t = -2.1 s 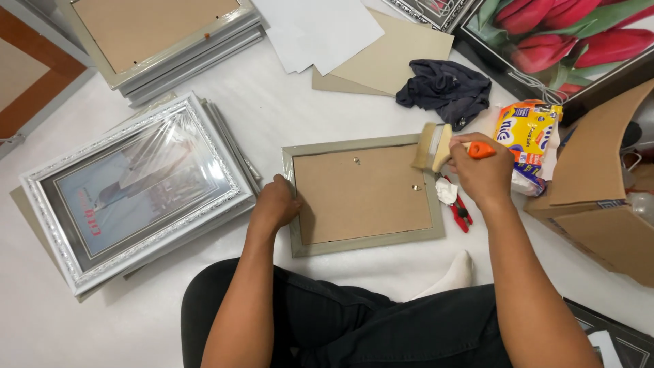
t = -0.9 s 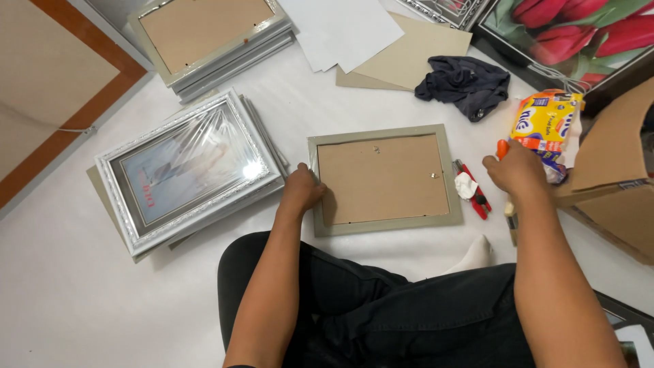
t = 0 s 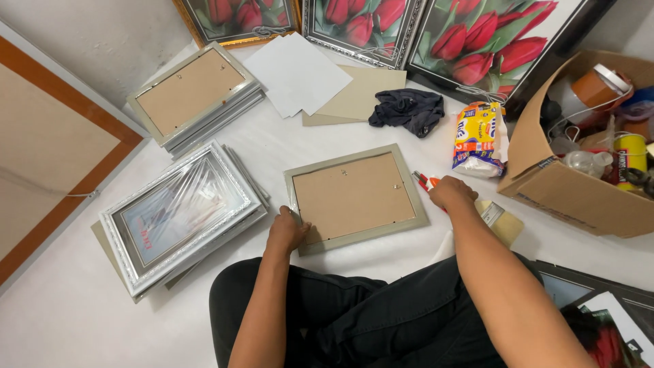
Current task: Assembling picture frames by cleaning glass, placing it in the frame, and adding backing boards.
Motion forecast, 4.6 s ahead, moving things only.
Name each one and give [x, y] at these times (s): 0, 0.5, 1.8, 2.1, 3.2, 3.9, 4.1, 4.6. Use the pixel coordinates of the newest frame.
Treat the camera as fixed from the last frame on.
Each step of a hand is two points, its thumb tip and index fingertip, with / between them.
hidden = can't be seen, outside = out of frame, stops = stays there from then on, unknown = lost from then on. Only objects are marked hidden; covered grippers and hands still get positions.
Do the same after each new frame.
silver picture frame with brown backing: [354, 198] [354, 198] [364, 174] [360, 173] [308, 142] [321, 147] [333, 157] [348, 155]
dark navy cloth: [408, 110] [408, 110] [408, 110] [408, 110] [412, 111] [426, 108] [405, 188] [394, 210]
left hand: [306, 224]/[288, 215] [309, 219]/[290, 213] [317, 193]/[304, 195] [322, 194]/[303, 183] [334, 157]/[320, 127] [343, 158]/[328, 129] [358, 158]/[339, 128] [385, 146]/[361, 125]
right hand: [434, 191]/[446, 186] [412, 172]/[418, 168] [417, 134]/[419, 133] [409, 134]/[410, 135] [411, 130]/[418, 107] [463, 108]/[448, 94] [447, 174]/[439, 168] [427, 174]/[429, 177]

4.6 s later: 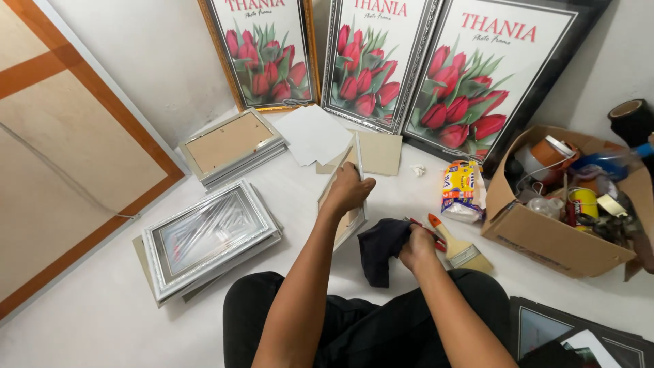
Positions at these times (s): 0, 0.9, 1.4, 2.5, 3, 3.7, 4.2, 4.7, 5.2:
silver picture frame with brown backing: [344, 192] [338, 194] [331, 201] [284, 183] [285, 185] [280, 179] [285, 182] [294, 189] [296, 182]
dark navy cloth: [382, 246] [384, 223] [365, 229] [304, 231] [310, 228] [300, 175] [304, 183] [326, 230] [299, 209]
left hand: [370, 184]/[354, 173] [359, 174]/[342, 164] [351, 174]/[334, 165] [282, 184]/[287, 160] [282, 186]/[285, 163] [279, 183]/[286, 160] [286, 186]/[287, 162] [294, 195]/[292, 171] [298, 183]/[294, 173]
right hand: [406, 214]/[409, 221] [426, 203]/[410, 204] [399, 206]/[378, 201] [312, 228]/[296, 233] [303, 232]/[310, 238] [302, 178]/[305, 187] [311, 173]/[308, 173] [318, 253]/[324, 255] [299, 199]/[300, 202]

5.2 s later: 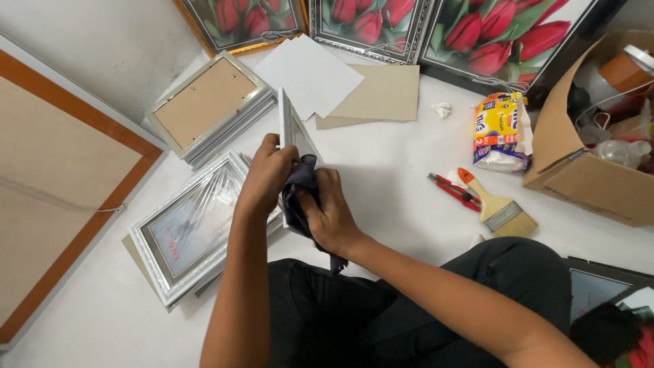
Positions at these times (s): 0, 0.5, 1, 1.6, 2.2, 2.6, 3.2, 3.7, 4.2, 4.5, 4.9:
silver picture frame with brown backing: [293, 155] [295, 143] [319, 157] [309, 160] [295, 162] [281, 161] [287, 164] [282, 149] [287, 149] [286, 160] [291, 183]
dark navy cloth: [301, 199] [304, 183] [339, 117] [321, 164] [311, 111] [331, 169] [322, 198] [299, 122] [328, 158] [335, 205] [392, 210]
left hand: [295, 160]/[288, 140] [277, 113]/[293, 144] [316, 114]/[320, 136] [298, 120]/[308, 141] [283, 122]/[298, 145] [278, 122]/[295, 143] [278, 123]/[293, 140] [276, 113]/[292, 136] [276, 118]/[292, 141] [273, 122]/[289, 141] [282, 130]/[293, 143]
right hand: [300, 191]/[301, 190] [300, 205]/[290, 184] [334, 134]/[322, 116] [323, 190]/[308, 179] [308, 138]/[307, 116] [331, 174]/[325, 178] [332, 219]/[314, 214] [291, 129]/[285, 108] [331, 173]/[324, 163] [324, 211]/[317, 210] [408, 178]/[401, 179]

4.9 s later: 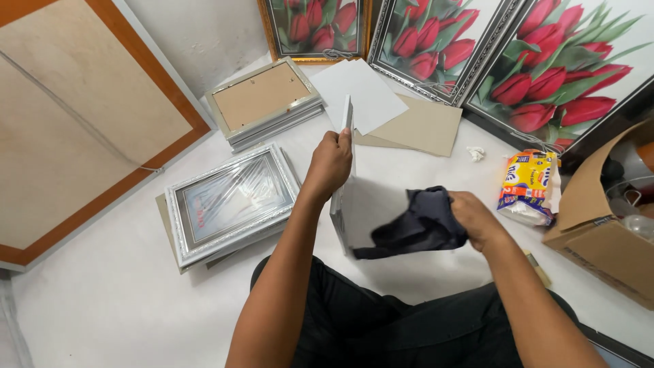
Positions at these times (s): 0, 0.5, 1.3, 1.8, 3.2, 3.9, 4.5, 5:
silver picture frame with brown backing: [343, 176] [374, 185] [404, 203] [392, 187] [224, 208] stops
silver picture frame with brown backing: [262, 97] [262, 97] [262, 97] [262, 97] [262, 97] [262, 97] [258, 113] [254, 105]
dark navy cloth: [419, 225] [441, 235] stops
left hand: [343, 131]/[346, 145] [392, 136]/[378, 151] [353, 213]/[338, 221] [332, 196]/[321, 198] [221, 215]/[199, 202] [316, 160]/[306, 161] [305, 159]/[306, 165] [304, 157]/[310, 163]
right hand: [439, 199]/[431, 199] [428, 183]/[410, 167] [450, 212]/[469, 204] [445, 195]/[455, 184] [289, 204]/[305, 181] [333, 161]/[338, 160] [308, 112]/[321, 110] [297, 101]/[301, 107]

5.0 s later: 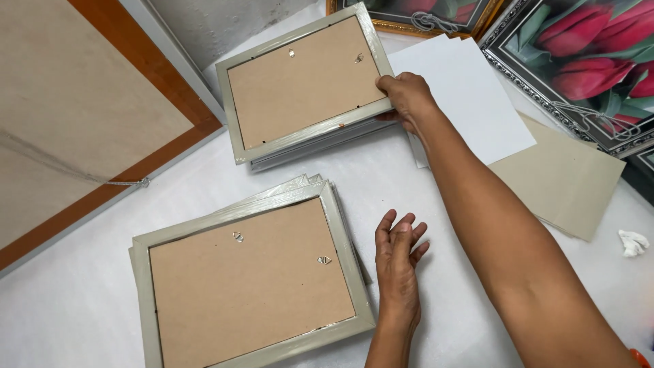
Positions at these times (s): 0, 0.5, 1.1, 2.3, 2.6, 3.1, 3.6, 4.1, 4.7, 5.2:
silver picture frame with brown backing: [305, 82] [314, 81] [555, 242] [481, 271] [480, 270] [480, 266] [487, 302] [487, 299] [496, 305] [512, 316]
red utility knife: hidden hidden hidden outside outside outside outside outside outside [611, 329]
left hand: [404, 227]/[395, 212] [410, 222]/[411, 209] [404, 223]/[404, 216] [425, 261]/[385, 240] [418, 262]/[390, 249] [419, 260]/[385, 259] [421, 275]/[391, 282] [421, 262]/[386, 249] [434, 261]/[395, 242] [499, 285]/[492, 257]
right hand: [379, 80]/[381, 89] [397, 87]/[392, 88] outside outside/[629, 364] outside [555, 311]/[566, 289] [624, 347]/[619, 340] [652, 367]/outside outside [574, 310]/[546, 297]

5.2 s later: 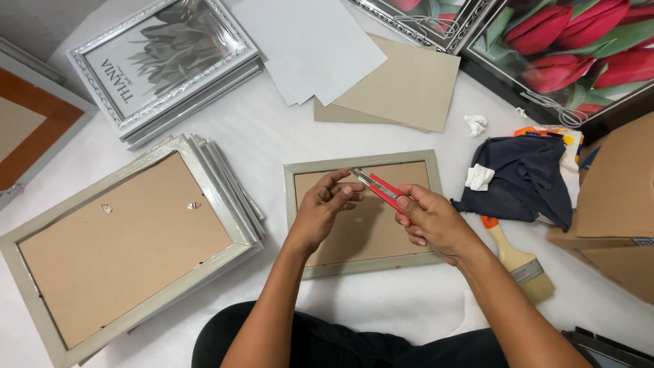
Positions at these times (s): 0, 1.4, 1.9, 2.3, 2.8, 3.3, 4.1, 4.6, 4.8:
silver picture frame with brown backing: [364, 213] [368, 219] [368, 219] [370, 217] [365, 214] [369, 207] [372, 207] [386, 207] [387, 209]
red utility knife: [382, 190] [450, 184] [448, 190] [449, 208] [445, 223] [442, 233] [454, 174] [348, 208] [324, 209]
left hand: [347, 190]/[348, 171] [346, 199]/[329, 180] [345, 200]/[329, 181] [343, 198]/[326, 179] [314, 182]/[294, 168] [297, 198]/[292, 202] [296, 202]/[292, 206] [310, 209]/[303, 206] [311, 209]/[304, 205]
right hand: [401, 194]/[390, 192] [453, 193]/[450, 181] [453, 198]/[455, 182] [457, 216]/[460, 203] [459, 232]/[459, 218] [472, 226]/[465, 222] [462, 177]/[460, 178] [375, 213]/[372, 192] [350, 217]/[349, 194]

